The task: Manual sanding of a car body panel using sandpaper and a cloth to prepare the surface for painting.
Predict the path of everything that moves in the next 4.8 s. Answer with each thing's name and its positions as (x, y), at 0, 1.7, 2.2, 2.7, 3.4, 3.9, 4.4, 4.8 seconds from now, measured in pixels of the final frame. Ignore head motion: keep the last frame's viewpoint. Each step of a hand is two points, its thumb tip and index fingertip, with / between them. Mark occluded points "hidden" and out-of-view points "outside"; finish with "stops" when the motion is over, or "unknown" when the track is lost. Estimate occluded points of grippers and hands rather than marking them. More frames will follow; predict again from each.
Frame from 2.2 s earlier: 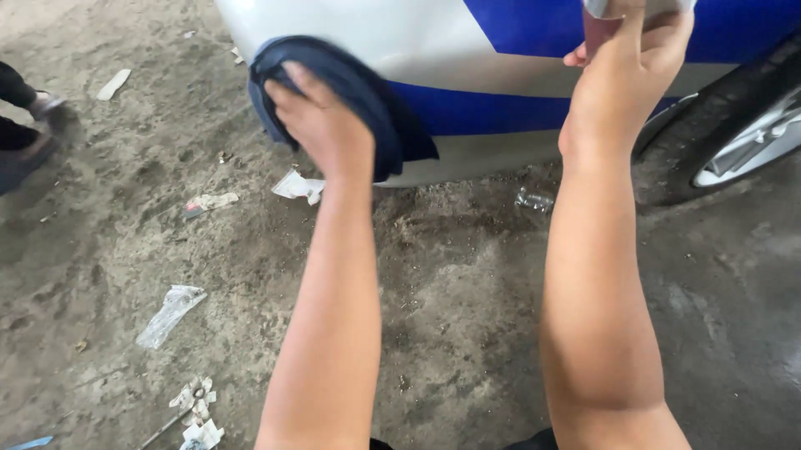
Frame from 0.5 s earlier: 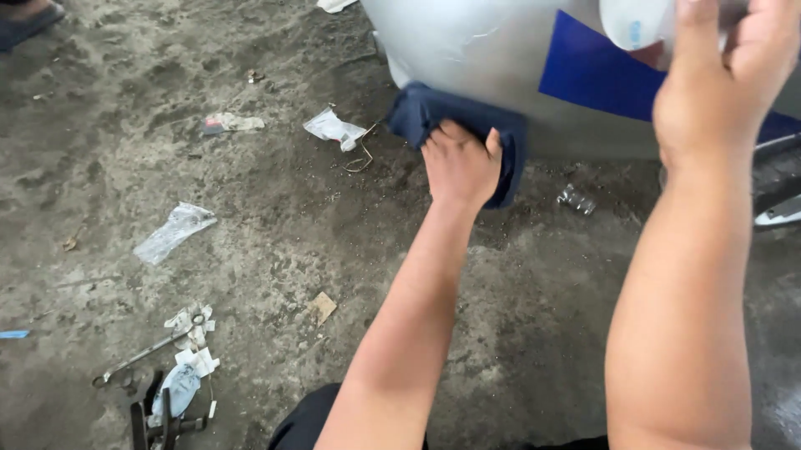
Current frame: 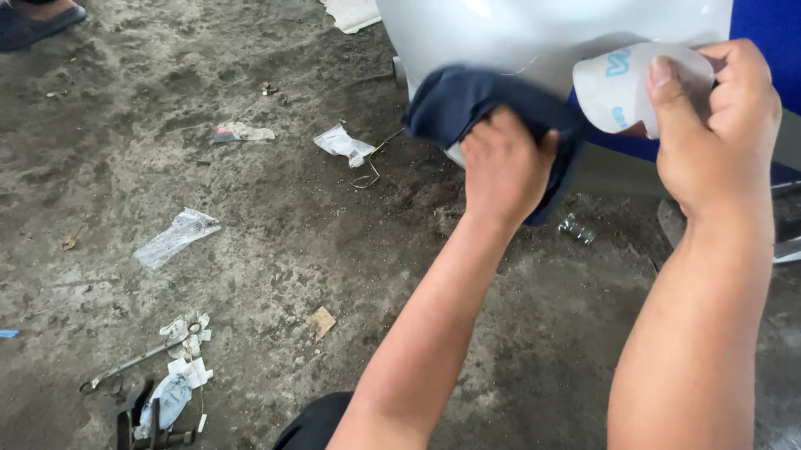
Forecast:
dark blue cloth: (491, 125) hidden hidden (491, 114) (481, 113) (480, 94) outside outside
white-backed sandpaper piece: (636, 87) hidden hidden hidden (526, 91) (573, 33) outside outside

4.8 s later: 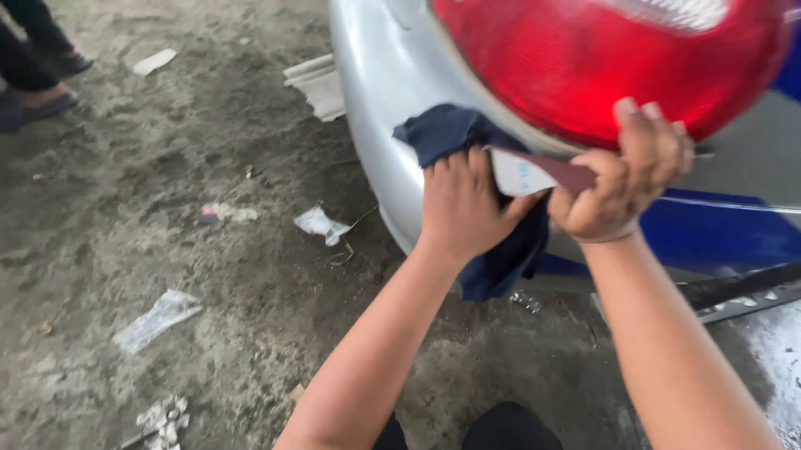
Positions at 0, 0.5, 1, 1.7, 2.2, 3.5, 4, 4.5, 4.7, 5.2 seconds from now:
dark blue cloth: (486, 188) (490, 185) (479, 189) (456, 159) (478, 165) (537, 195) (664, 60) outside outside outside
white-backed sandpaper piece: (534, 172) (542, 182) (543, 184) (548, 177) (585, 185) (655, 198) (712, 200) outside outside outside
left hand: (539, 193)/(482, 168) (504, 171)/(469, 147) (493, 184)/(465, 160) (468, 135)/(450, 133) (503, 139)/(479, 137) (545, 168)/(522, 172) unknown
right hand: (568, 196)/(588, 163) (592, 182)/(596, 167) (583, 198)/(598, 181) (535, 180)/(587, 171) (562, 175)/(623, 184) (677, 225)/(662, 227) (708, 233)/(729, 207) outside outside outside

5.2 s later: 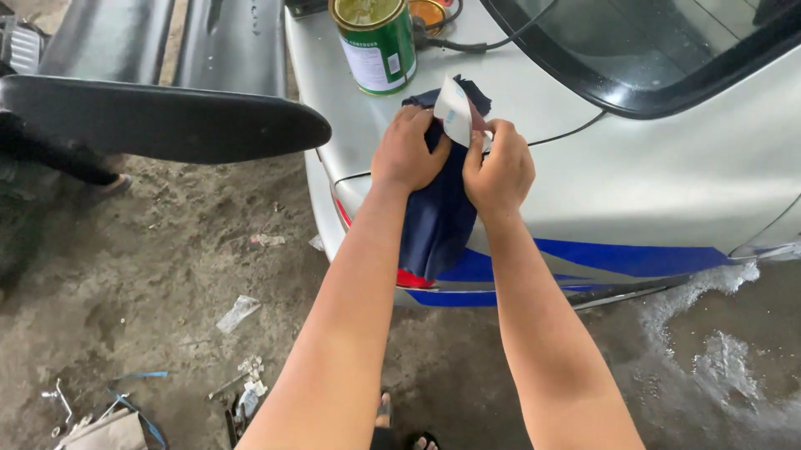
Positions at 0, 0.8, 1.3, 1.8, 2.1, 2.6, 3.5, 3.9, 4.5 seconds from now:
dark blue cloth: (441, 185) (428, 152) (427, 152) (432, 148) (429, 104) (449, 136) (469, 127) (462, 130) (429, 142)
white-backed sandpaper piece: (457, 112) (508, 76) (475, 11) stops
left hand: (448, 135)/(436, 117) (433, 111)/(427, 102) (431, 109)/(424, 101) (435, 115)/(428, 106) (434, 112)/(425, 97) (414, 100)/(426, 72) (385, 113)/(369, 103) (345, 107)/(306, 104) (330, 97)/(313, 103)
right hand: (479, 132)/(491, 127) (510, 85)/(509, 100) (450, 46)/(465, 20) unknown

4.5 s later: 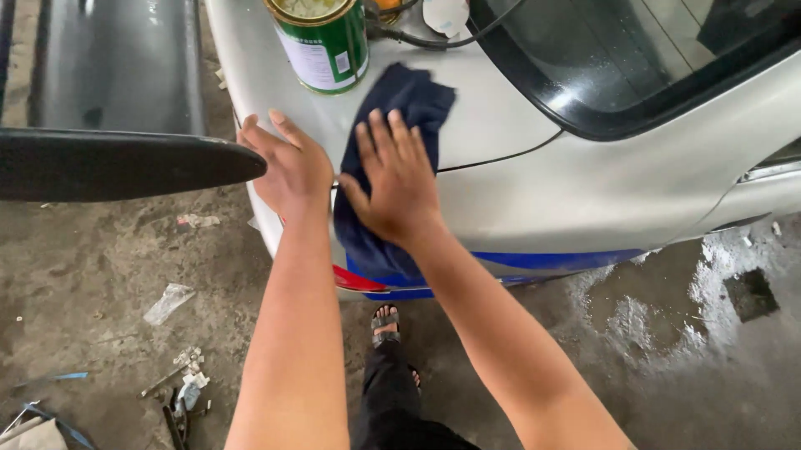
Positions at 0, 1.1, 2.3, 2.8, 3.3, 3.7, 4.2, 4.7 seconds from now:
dark blue cloth: (390, 169) (518, 156) (390, 189) (360, 179) (357, 151) (352, 173) (339, 143) (338, 143)
left hand: (273, 116)/(252, 117) (287, 121)/(255, 117) (350, 194)/(333, 189) (318, 151)/(293, 134) (321, 156)/(308, 165) (320, 187)/(280, 139) (329, 162)/(294, 115) (324, 145)/(267, 114)
right hand: (346, 175)/(371, 123) (476, 135)/(535, 114) (360, 174)/(415, 160) (346, 171)/(392, 138) (344, 154)/(415, 122) (352, 182)/(393, 141) (337, 158)/(346, 125) (338, 164)/(367, 126)

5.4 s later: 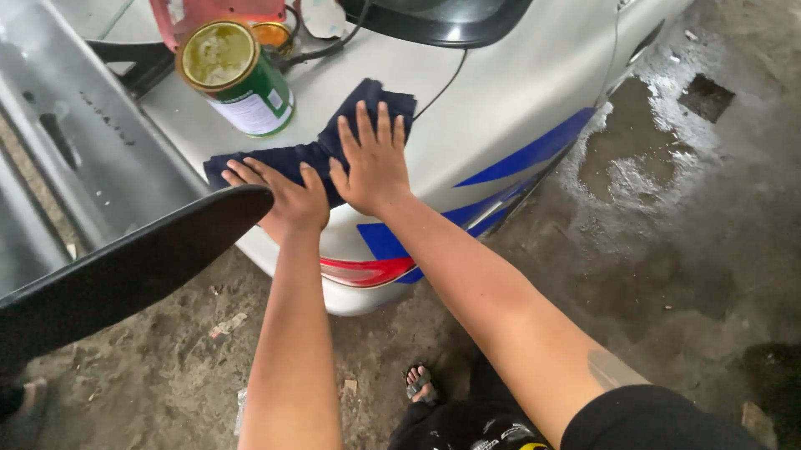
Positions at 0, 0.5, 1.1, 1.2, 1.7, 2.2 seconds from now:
dark blue cloth: (319, 153) (398, 130) (500, 66) (515, 49) outside (518, 44)
left hand: (301, 166)/(247, 161) (402, 141)/(358, 118) (514, 63)/(467, 26) (534, 45)/(485, 4) outside (527, 49)/(473, 17)
right hand: (332, 161)/(344, 117) (409, 123)/(437, 72) (508, 70)/(558, 46) (525, 55)/(576, 33) outside (515, 49)/(572, 10)

